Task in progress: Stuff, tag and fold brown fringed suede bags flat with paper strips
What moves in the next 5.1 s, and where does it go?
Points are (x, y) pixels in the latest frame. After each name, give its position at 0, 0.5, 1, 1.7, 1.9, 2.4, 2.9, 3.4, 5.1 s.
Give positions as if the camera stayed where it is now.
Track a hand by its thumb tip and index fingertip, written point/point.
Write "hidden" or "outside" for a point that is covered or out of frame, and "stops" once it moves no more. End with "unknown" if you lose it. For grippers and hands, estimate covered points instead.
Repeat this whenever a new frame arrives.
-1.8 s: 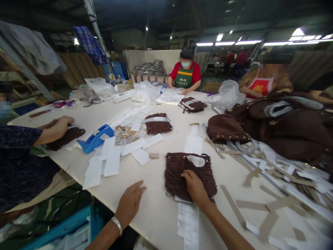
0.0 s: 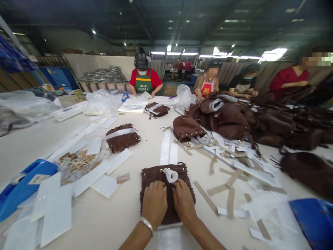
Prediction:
left hand: (164, 191)/(165, 188) (168, 186)/(166, 173) (168, 186)/(165, 172) (171, 190)/(166, 176) (171, 190)/(165, 176) (158, 190)/(160, 174) (161, 186)/(164, 176) (166, 190)/(169, 178) (167, 192)/(170, 180)
right hand: (177, 191)/(171, 183) (181, 168)/(177, 163) (175, 168)/(173, 168) (179, 181)/(176, 173) (171, 175)/(175, 164) (172, 188)/(163, 183) (170, 192)/(161, 182) (190, 219)/(189, 201) (192, 211)/(190, 202)

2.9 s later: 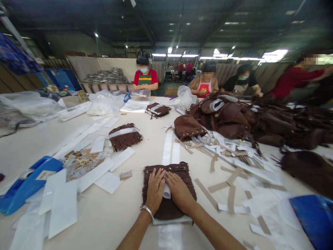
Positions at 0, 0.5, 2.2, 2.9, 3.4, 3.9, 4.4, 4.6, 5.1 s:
translucent white paper strip: (170, 237) (170, 237) (170, 237) (170, 237) (170, 237) (170, 237) (170, 237) (172, 249) (172, 249)
left hand: (163, 181)/(165, 172) (168, 185)/(171, 174) (169, 186)/(171, 176) stops
right hand: (171, 187)/(163, 177) (191, 212)/(190, 195) (194, 205)/(191, 196) outside outside outside outside (181, 249)/(172, 244) outside

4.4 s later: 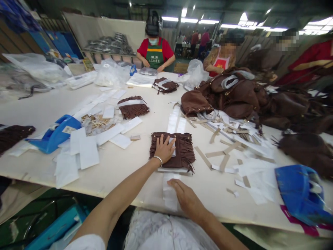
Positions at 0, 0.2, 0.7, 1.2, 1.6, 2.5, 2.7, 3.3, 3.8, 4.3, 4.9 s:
translucent white paper strip: (170, 190) (171, 189) (171, 189) (173, 190) (173, 189) (173, 190) (173, 188) (173, 161) (173, 183) (174, 160) (174, 159)
left hand: (174, 148)/(175, 139) (174, 148)/(175, 139) (174, 148)/(175, 139) (174, 147)/(175, 139) (174, 147)/(175, 138) (174, 147)/(174, 138) (174, 147)/(174, 138) (173, 149)/(174, 137) (174, 147)/(174, 137) (167, 147)/(169, 134) (168, 148)/(170, 134)
right hand: (179, 193)/(168, 183) (180, 182)/(173, 179) (179, 185)/(173, 182) (182, 194)/(175, 193) (180, 195)/(176, 194) (178, 195)/(173, 194) (179, 187)/(175, 190) (173, 145)/(173, 149) (181, 170)/(177, 173) (174, 141)/(173, 144) (175, 141)/(175, 142)

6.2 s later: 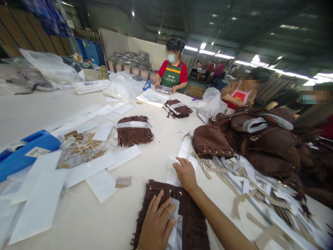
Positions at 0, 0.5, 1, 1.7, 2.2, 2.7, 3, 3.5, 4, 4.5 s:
brown fringed suede bag: (172, 219) (173, 222) (174, 233) (174, 237) (174, 237) (175, 236) (175, 238) (175, 237) stops
translucent white paper strip: (175, 226) (174, 233) (174, 244) (175, 247) (176, 242) (176, 239) (175, 239) (177, 239) (173, 235) (174, 235)
left hand: (171, 220)/(176, 206) (172, 220)/(177, 206) (173, 218)/(177, 209) (174, 221)/(177, 212) (172, 219)/(177, 213) (164, 216)/(173, 211) (164, 215)/(171, 207) (167, 215)/(171, 208) stops
right hand: (176, 168)/(174, 166) (177, 161)/(181, 153) (179, 163)/(179, 159) (187, 209)/(184, 207) (187, 216)/(182, 216) (180, 235)/(176, 231) (181, 242)/(174, 236) (180, 248)/(175, 241) (178, 249)/(174, 241) outside/(171, 239)

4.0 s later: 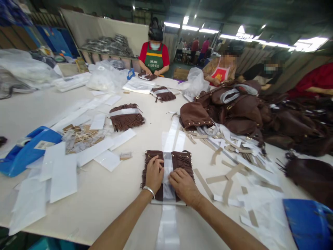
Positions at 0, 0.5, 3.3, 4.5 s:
small piece of clear tape: hidden hidden (260, 243) (170, 184)
left hand: (162, 168)/(165, 163) (163, 169)/(165, 163) (168, 186)/(171, 184) (163, 187)/(167, 184)
right hand: (172, 183)/(169, 180) (172, 186)/(167, 180) (270, 240)/(271, 246) (176, 181)/(176, 182)

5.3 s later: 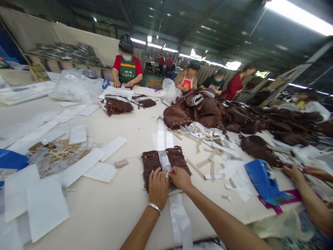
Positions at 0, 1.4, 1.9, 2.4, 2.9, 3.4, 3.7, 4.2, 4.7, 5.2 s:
brown fringed suede bag: (165, 170) (167, 171) (170, 171) (172, 171) (171, 170) (171, 171) (174, 174) stops
translucent white paper strip: (165, 165) (167, 167) (168, 168) (170, 172) (170, 171) (170, 171) (174, 174) (174, 173) (172, 173) (172, 175)
left hand: (167, 179)/(168, 172) (167, 181)/(171, 176) (170, 181)/(173, 176) (155, 179)/(156, 173) (160, 189)/(157, 191) (165, 184)/(161, 181) (166, 192)/(156, 182) (166, 191)/(156, 180) (164, 189)/(155, 182) (165, 188)/(157, 182)
right hand: (172, 176)/(171, 177) (174, 180)/(176, 175) (179, 185)/(171, 178) (190, 161)/(186, 161) (180, 154)/(181, 154) (184, 156)/(183, 157) (170, 151)/(166, 147) (167, 155)/(165, 159) (164, 152)/(165, 159) (169, 157)/(170, 158)

